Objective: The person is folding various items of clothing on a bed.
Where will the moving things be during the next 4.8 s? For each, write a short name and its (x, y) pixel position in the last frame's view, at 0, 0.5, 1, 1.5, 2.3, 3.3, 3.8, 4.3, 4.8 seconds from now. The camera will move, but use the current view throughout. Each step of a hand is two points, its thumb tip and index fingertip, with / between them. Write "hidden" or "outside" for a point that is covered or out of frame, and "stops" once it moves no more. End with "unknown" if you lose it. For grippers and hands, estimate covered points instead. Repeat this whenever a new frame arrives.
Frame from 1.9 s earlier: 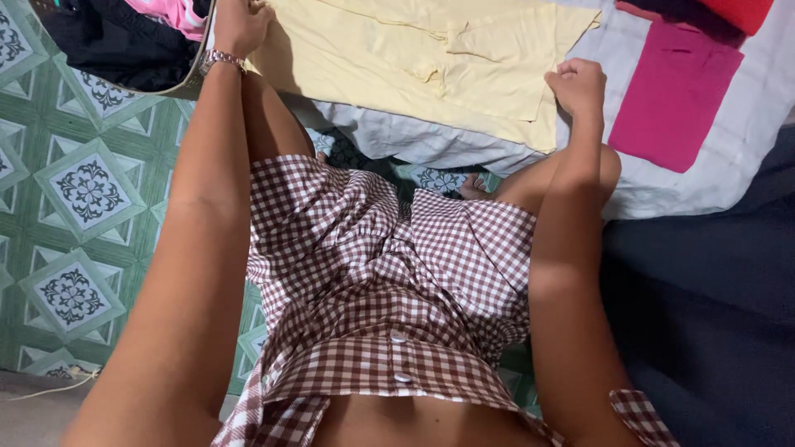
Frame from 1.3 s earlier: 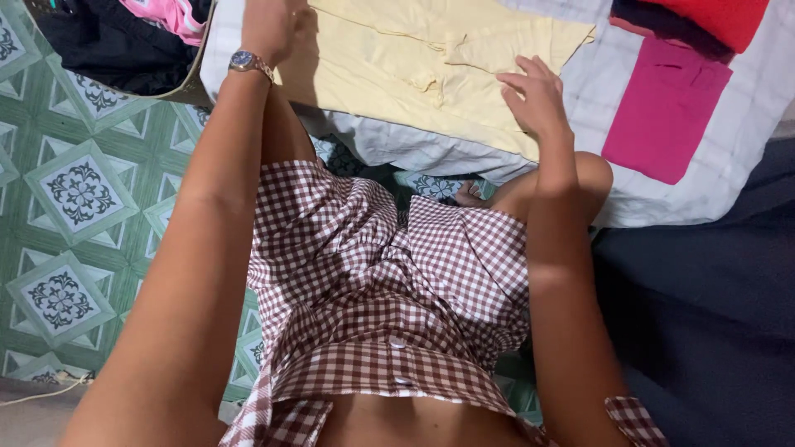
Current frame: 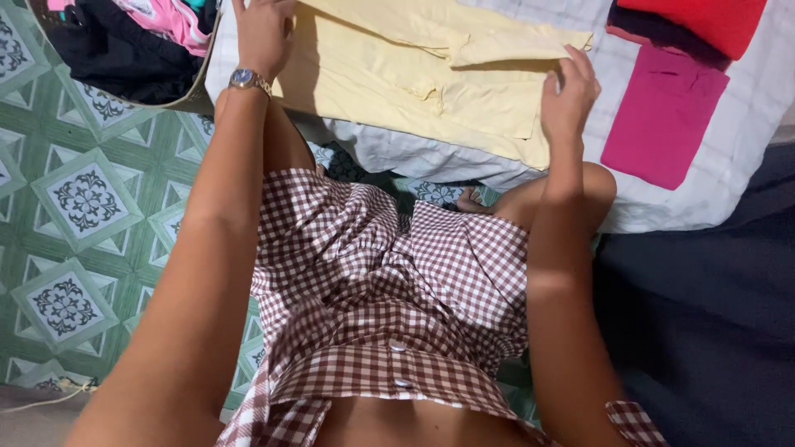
pale yellow T-shirt: (420, 72) (417, 76) (414, 73) (415, 71) (421, 73) (402, 74) (402, 74) (406, 74) (417, 67)
left hand: (286, 27)/(293, 9) (281, 31)/(294, 36) (293, 28)/(300, 24) (438, 58)/(437, 20) (423, 55)/(428, 21) outside outside outside (291, 24)/(242, 6)
right hand: (551, 75)/(558, 63) (548, 91)/(552, 97) (518, 82)/(528, 64) (497, 85)/(512, 52) (528, 70)/(530, 63) (519, 67)/(547, 35) (523, 74)/(549, 40) (526, 68)/(554, 36) (521, 75)/(548, 44)

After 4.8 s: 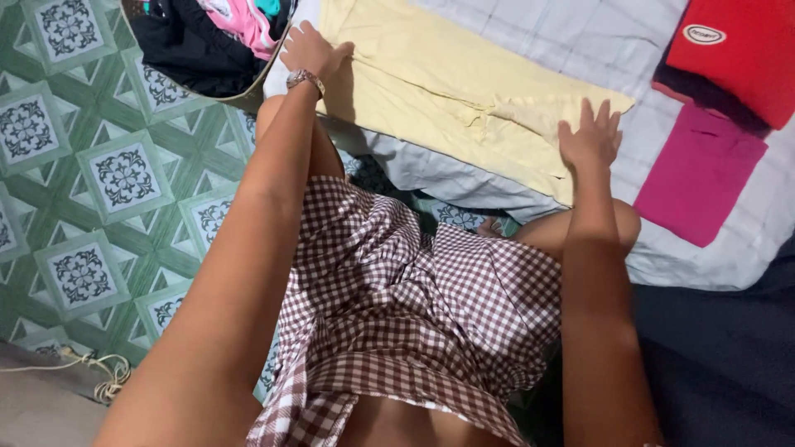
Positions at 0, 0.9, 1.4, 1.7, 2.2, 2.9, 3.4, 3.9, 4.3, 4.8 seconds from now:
pale yellow T-shirt: (462, 99) (460, 101) (490, 114) (507, 119) stops
left hand: (351, 47)/(307, 25) (355, 53)/(336, 41) (417, 66)/(414, 37) (482, 107)/(470, 64) (416, 91)/(416, 83) (436, 120)/(436, 82) (445, 130)/(441, 77) stops
right hand: (563, 119)/(591, 94) (517, 145)/(535, 115) (513, 147)/(532, 118) (513, 147)/(530, 118) (511, 138)/(527, 114) (430, 106)/(454, 76) (489, 138)/(519, 110) (512, 140)/(550, 125) (533, 147)/(579, 142) (499, 136)/(527, 112)

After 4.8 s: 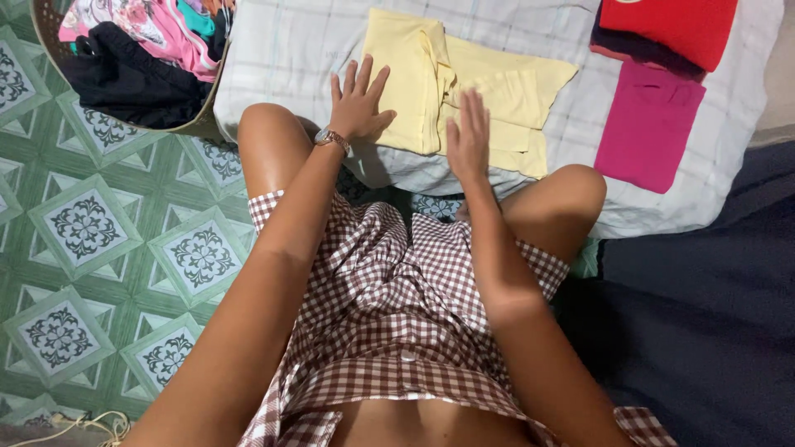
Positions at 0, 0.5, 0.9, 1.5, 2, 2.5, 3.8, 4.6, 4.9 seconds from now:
left hand: (395, 115)/(387, 65) (388, 118)/(381, 69) (400, 116)/(387, 65) (400, 120)/(388, 69) (427, 151)/(429, 99) (396, 90)/(400, 111) (399, 93)/(401, 117) stops
right hand: (451, 114)/(473, 87) (360, 78)/(372, 45) (406, 58)/(437, 29) (463, 110)/(472, 81) (437, 135)/(446, 97) (432, 132)/(443, 97) (424, 129)/(433, 101) (421, 129)/(434, 100) (411, 138)/(414, 119)

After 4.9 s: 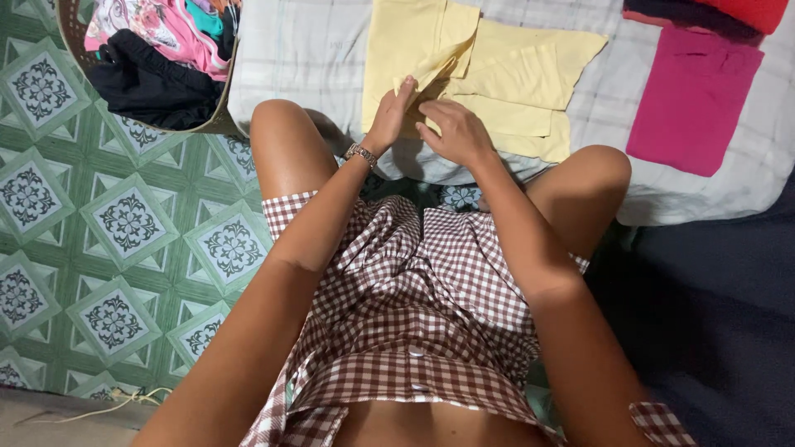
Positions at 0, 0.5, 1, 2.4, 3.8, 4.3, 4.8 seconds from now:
pale yellow T-shirt: (475, 77) (472, 77) (472, 77) (485, 71) (527, 71) (541, 75) (548, 65)
left hand: (409, 76)/(414, 101) (457, 144)/(463, 109) (415, 102)/(424, 97) (413, 106)/(399, 47) (438, 97)/(443, 92) (432, 95)/(438, 88) (430, 100)/(434, 94)
right hand: (421, 123)/(423, 103) (482, 78)/(479, 82) (447, 101)/(462, 60) (406, 60)/(433, 25) (521, 64)/(539, 35) (461, 92)/(497, 37) (531, 61)/(538, 44)

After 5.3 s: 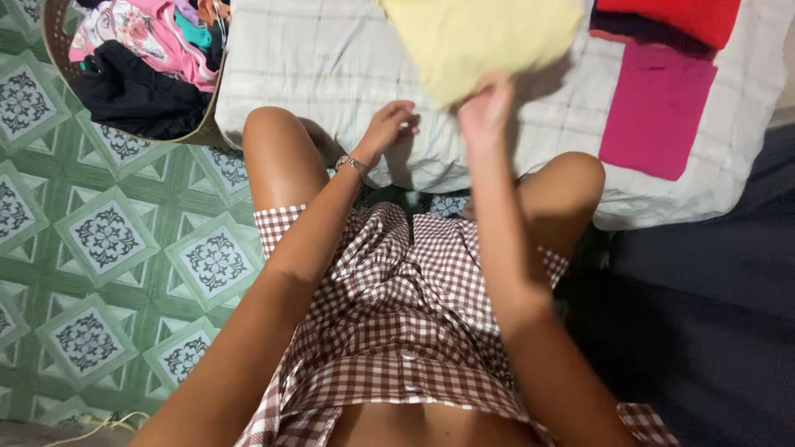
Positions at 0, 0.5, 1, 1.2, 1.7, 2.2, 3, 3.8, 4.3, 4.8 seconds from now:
pale yellow T-shirt: (482, 37) (441, 79) (440, 78) (447, 77) (457, 79) stops
left hand: (414, 116)/(419, 113) (411, 105)/(404, 96) (394, 111)/(380, 104) (384, 96)/(375, 95) (382, 104)/(378, 108) (381, 91)/(379, 90) (444, 105)/(439, 64) (433, 90)/(423, 50) (419, 85)/(405, 46) (404, 94)/(394, 57)
right hand: (484, 80)/(485, 69) (528, 98)/(543, 92) (492, 109)/(495, 101) (497, 102)/(504, 99) (489, 125)/(503, 132) (506, 108)/(511, 109) (444, 97)/(454, 62) (451, 82)/(469, 47) (467, 86)/(487, 54) (474, 93)/(493, 63)

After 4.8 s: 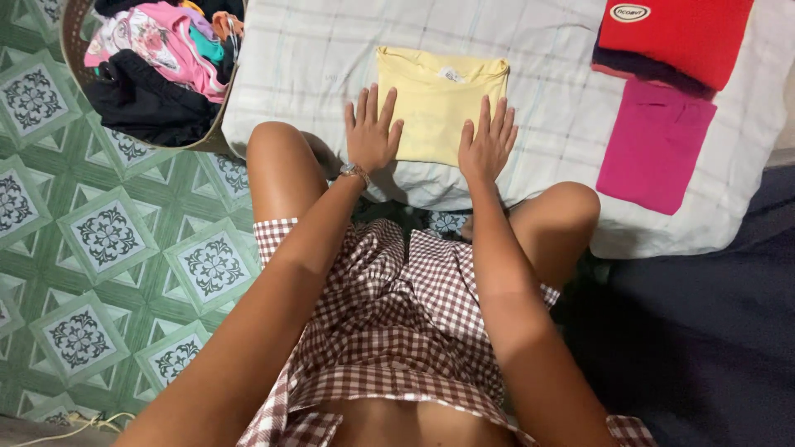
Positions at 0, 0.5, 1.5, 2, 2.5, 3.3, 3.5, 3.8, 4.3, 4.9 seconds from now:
pale yellow T-shirt: (439, 107) (440, 106) (428, 101) (433, 112) (547, 85) (692, 51) (692, 52) (688, 45) (673, 14) (673, 14)
left hand: (400, 119)/(392, 85) (392, 123)/(379, 106) (396, 125)/(392, 132) (407, 140)/(406, 145) (420, 148)/(428, 156) (457, 155)/(465, 166) (457, 153)/(464, 164) (459, 146)/(465, 158) (450, 135)/(455, 143) (316, 85)/(318, 84)
right hand: (468, 122)/(487, 95) (477, 119)/(514, 97) (513, 128)/(475, 114) (454, 131)/(438, 124) (561, 84)/(551, 68) (687, 75)/(670, 59) (693, 77)/(675, 60) (680, 79)/(661, 67) (532, 91)/(537, 75) (386, 124)/(401, 87)

